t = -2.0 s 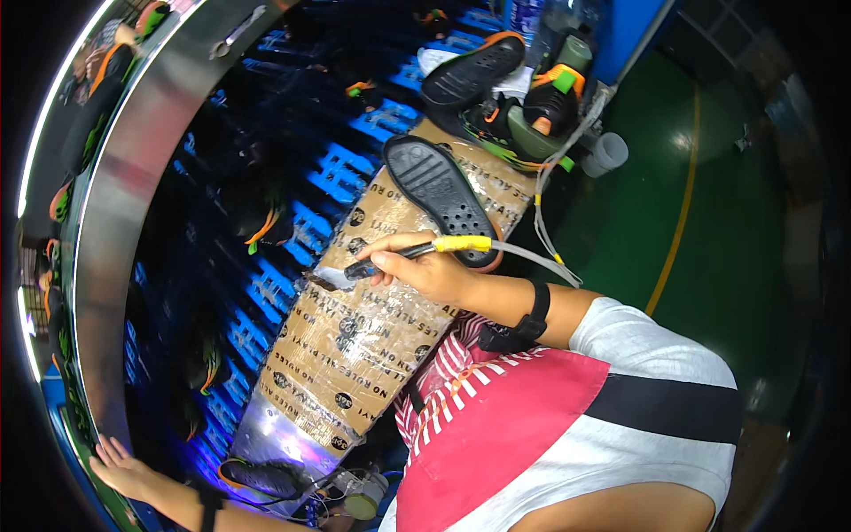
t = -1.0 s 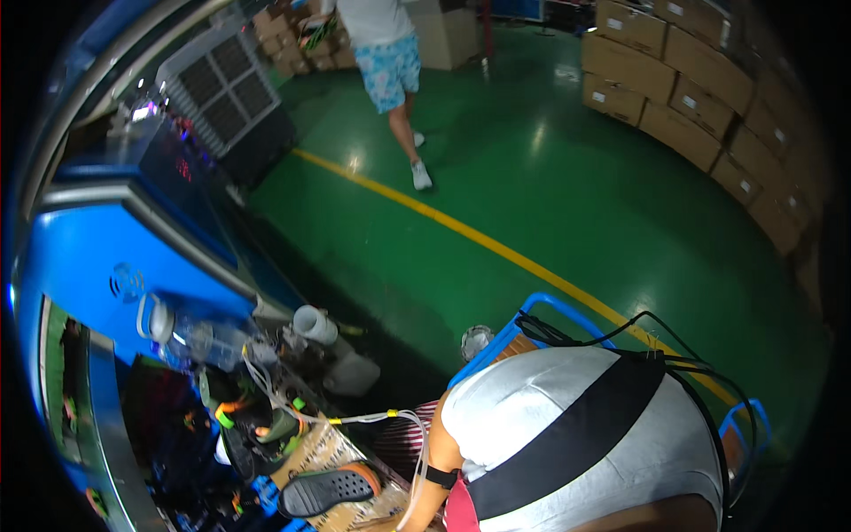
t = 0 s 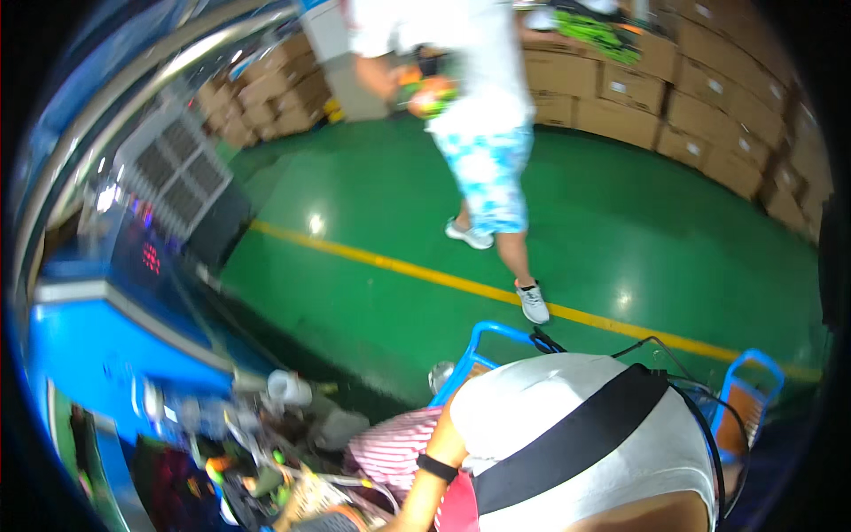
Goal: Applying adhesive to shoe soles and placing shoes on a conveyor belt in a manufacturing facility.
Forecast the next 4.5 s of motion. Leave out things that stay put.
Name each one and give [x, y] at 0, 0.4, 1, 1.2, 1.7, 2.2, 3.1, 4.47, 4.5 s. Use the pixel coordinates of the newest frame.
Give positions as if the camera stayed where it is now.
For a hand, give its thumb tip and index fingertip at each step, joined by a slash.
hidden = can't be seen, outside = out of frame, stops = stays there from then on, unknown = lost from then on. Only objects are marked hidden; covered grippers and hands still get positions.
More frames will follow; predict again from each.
left hand: [402, 448]/[400, 440] outside outside outside outside outside outside outside outside

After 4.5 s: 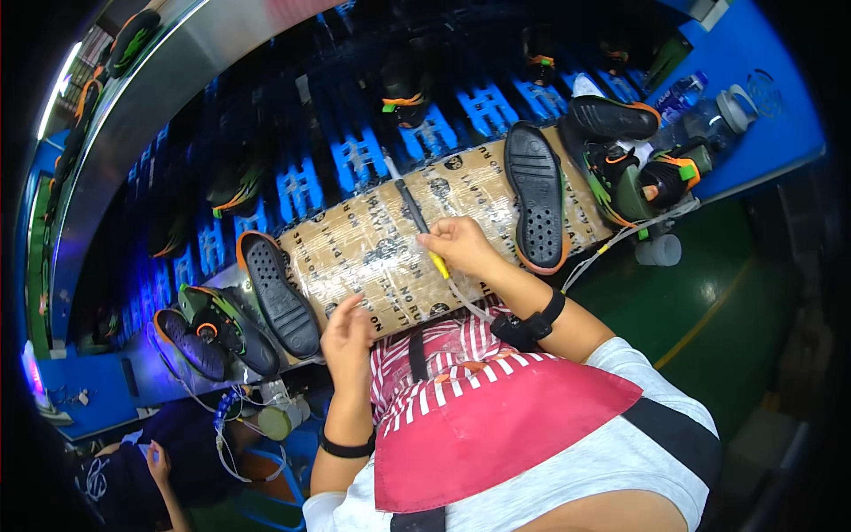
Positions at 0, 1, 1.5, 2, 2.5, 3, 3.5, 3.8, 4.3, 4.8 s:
glue brush with yellow-taped handle and hose: [414, 211] [447, 261] [575, 150] [604, 173] [573, 194] [554, 211] [537, 220] [480, 264] [407, 309] [432, 329]
black sole with orange heel and green trim: [278, 293] [278, 293] [278, 293] [271, 289] [254, 280] [350, 351] [338, 299] [354, 271] [397, 247] [366, 256]
left hand: [360, 310]/[359, 297] [472, 253]/[496, 264] [333, 342]/[332, 346] [304, 333]/[290, 337] [207, 349]/[196, 326] [274, 312]/[344, 269] [305, 314]/[357, 277] [321, 277]/[376, 249] [367, 280]/[411, 259] [349, 284]/[399, 269]
right hand: [421, 238]/[431, 249] [478, 253]/[461, 227] [599, 167]/[572, 163] [637, 196]/[615, 149] [601, 207]/[575, 169] [567, 217]/[545, 185] [529, 223]/[522, 200] [457, 276]/[451, 248] [395, 298]/[392, 276] [409, 336]/[399, 317]

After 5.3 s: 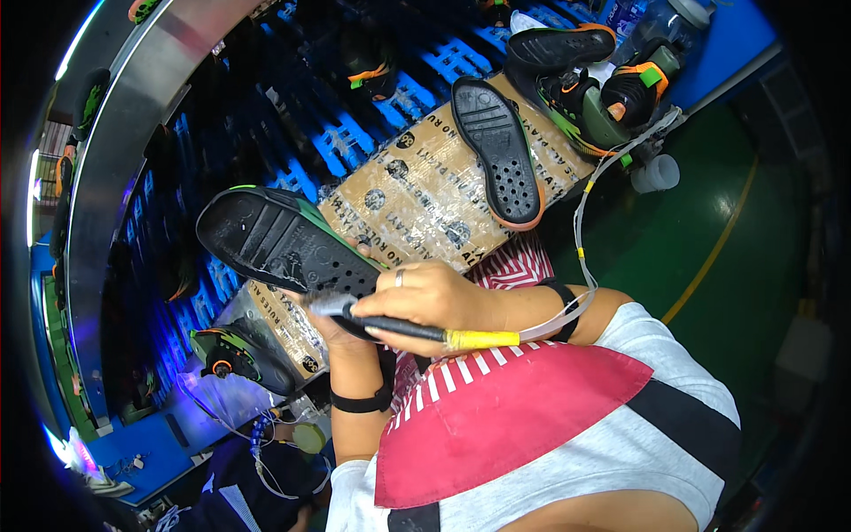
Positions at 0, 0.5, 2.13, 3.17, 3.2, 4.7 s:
glue brush with yellow-taped handle and hose: [399, 326] [408, 324] [417, 334] [441, 241] [440, 239] [376, 241]
black sole with orange heel and green trim: [295, 253] [262, 271] [378, 243] [314, 296] [319, 301] [358, 257]
left hand: [284, 288]/[331, 241] [248, 309]/[289, 243] [334, 246]/[361, 252] [269, 327]/[288, 289] [276, 332]/[298, 293] [331, 296]/[367, 256]
right hand: [381, 332]/[369, 315] [397, 359]/[369, 340] [406, 332]/[384, 333] [429, 263]/[415, 237] [430, 261]/[415, 236] [353, 245]/[353, 225]

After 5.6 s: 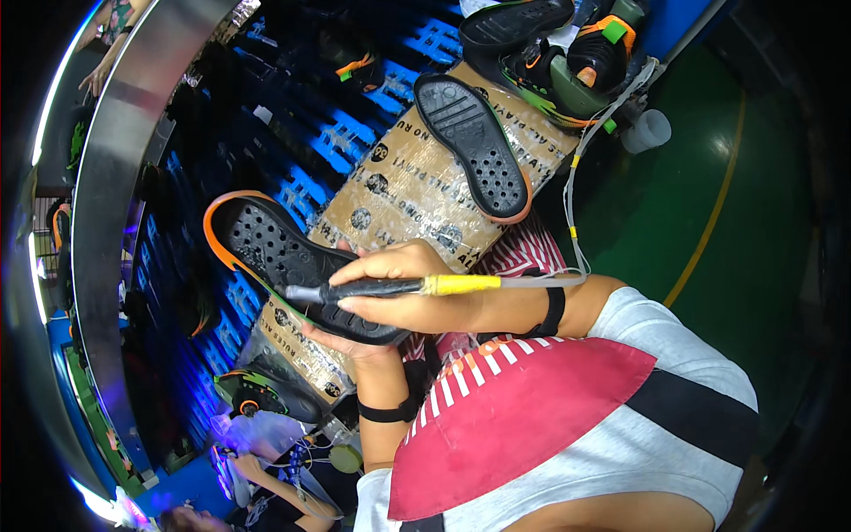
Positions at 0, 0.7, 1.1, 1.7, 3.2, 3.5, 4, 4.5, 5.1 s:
glue brush with yellow-taped handle and hose: [379, 287] [396, 319] [409, 339] [421, 338] [433, 207] [410, 269] [424, 224] [432, 206] [431, 200]
black sole with orange heel and green trim: [303, 269] [252, 295] [252, 283] [373, 251] [380, 292] [360, 289] [310, 291] [298, 317] [83, 404]
left hand: [293, 336]/[323, 255] [265, 356]/[265, 271] [252, 357]/[284, 264] [295, 291]/[329, 259] [330, 310]/[368, 285] [312, 320]/[339, 292] [307, 341]/[262, 342] [291, 374]/[259, 364] [102, 462]/[99, 455]
right hand: [352, 307]/[337, 284] [379, 347]/[354, 328] [400, 363]/[376, 352] [408, 350]/[383, 351] [404, 215]/[399, 198] [395, 286]/[380, 266] [413, 241]/[403, 220] [421, 220]/[413, 201] [417, 213]/[406, 195]

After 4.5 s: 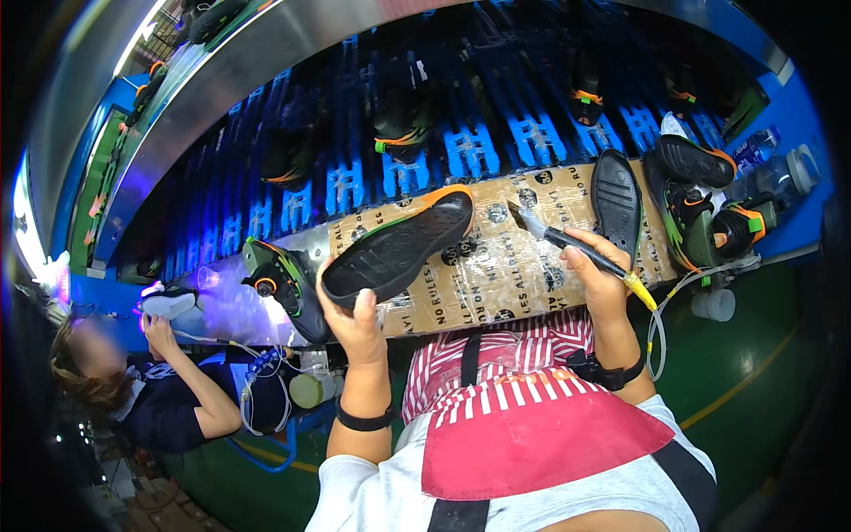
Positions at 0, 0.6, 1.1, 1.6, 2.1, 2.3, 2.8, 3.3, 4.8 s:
glue brush with yellow-taped handle and hose: [580, 249] [582, 244] [592, 245] [586, 249] [566, 246] [564, 246] [529, 224] [544, 226] [575, 215]
black sole with orange heel and green trim: [398, 247] [113, 150] [154, 84] stops
black and green shoe upper on a last: [285, 287] [285, 287] [285, 287] [285, 286] [235, 235] [242, 209] [251, 210] [255, 193] [256, 193]
left hand: [366, 289]/[333, 258] [86, 213]/[85, 205] [227, 254]/[198, 253] [283, 272]/[250, 288] [226, 220]/[213, 235] [236, 191]/[215, 209] [248, 192]/[232, 209] [267, 193]/[240, 197] [215, 168]/[199, 169]
right hand: [567, 253]/[568, 234] [568, 245]/[567, 227] [575, 244]/[574, 227] [568, 249]/[567, 231] [551, 250]/[550, 231] [549, 248]/[550, 232] [511, 227]/[518, 214] [526, 229]/[533, 214] [557, 216]/[561, 200]

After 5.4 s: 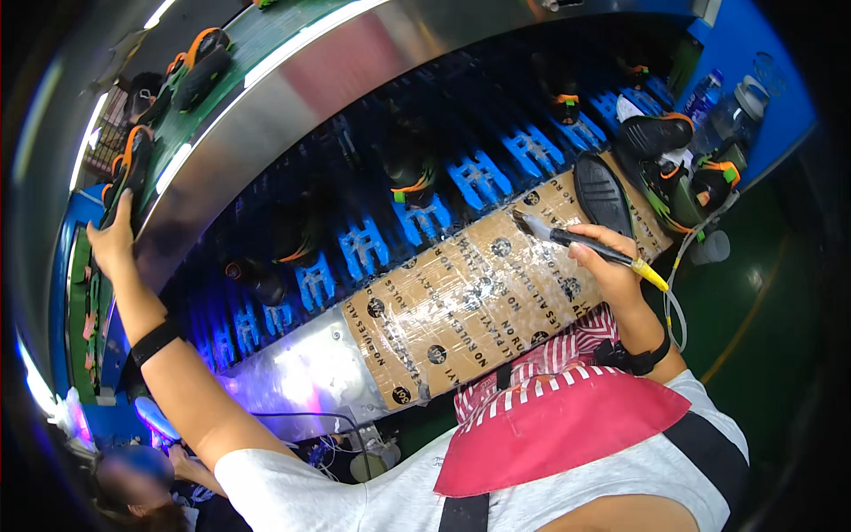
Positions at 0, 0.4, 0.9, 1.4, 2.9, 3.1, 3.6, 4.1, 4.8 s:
glue brush with yellow-taped handle and hose: [588, 243] [582, 235] [567, 231] [581, 234] [614, 249] [614, 263] [643, 246] [614, 284] [663, 250]
black and green shoe upper with white underside: [410, 166] [410, 166] [410, 166] [410, 166] [490, 230] [496, 235] [476, 236] [469, 238] [431, 161]
left hand: [127, 193]/[89, 226] [94, 212]/[84, 245] [90, 232]/[74, 251] [403, 162]/[365, 156] [465, 280]/[481, 257] [469, 282]/[485, 257] [447, 284]/[463, 255] [440, 285]/[452, 256] [435, 160]/[404, 144]
right hand: [574, 249]/[572, 231] [574, 228]/[560, 221] [576, 219]/[552, 219] [583, 222]/[560, 217] [597, 246]/[609, 220] [599, 262]/[608, 238] [639, 243]/[617, 238] [603, 287]/[594, 267] [652, 240]/[645, 222]

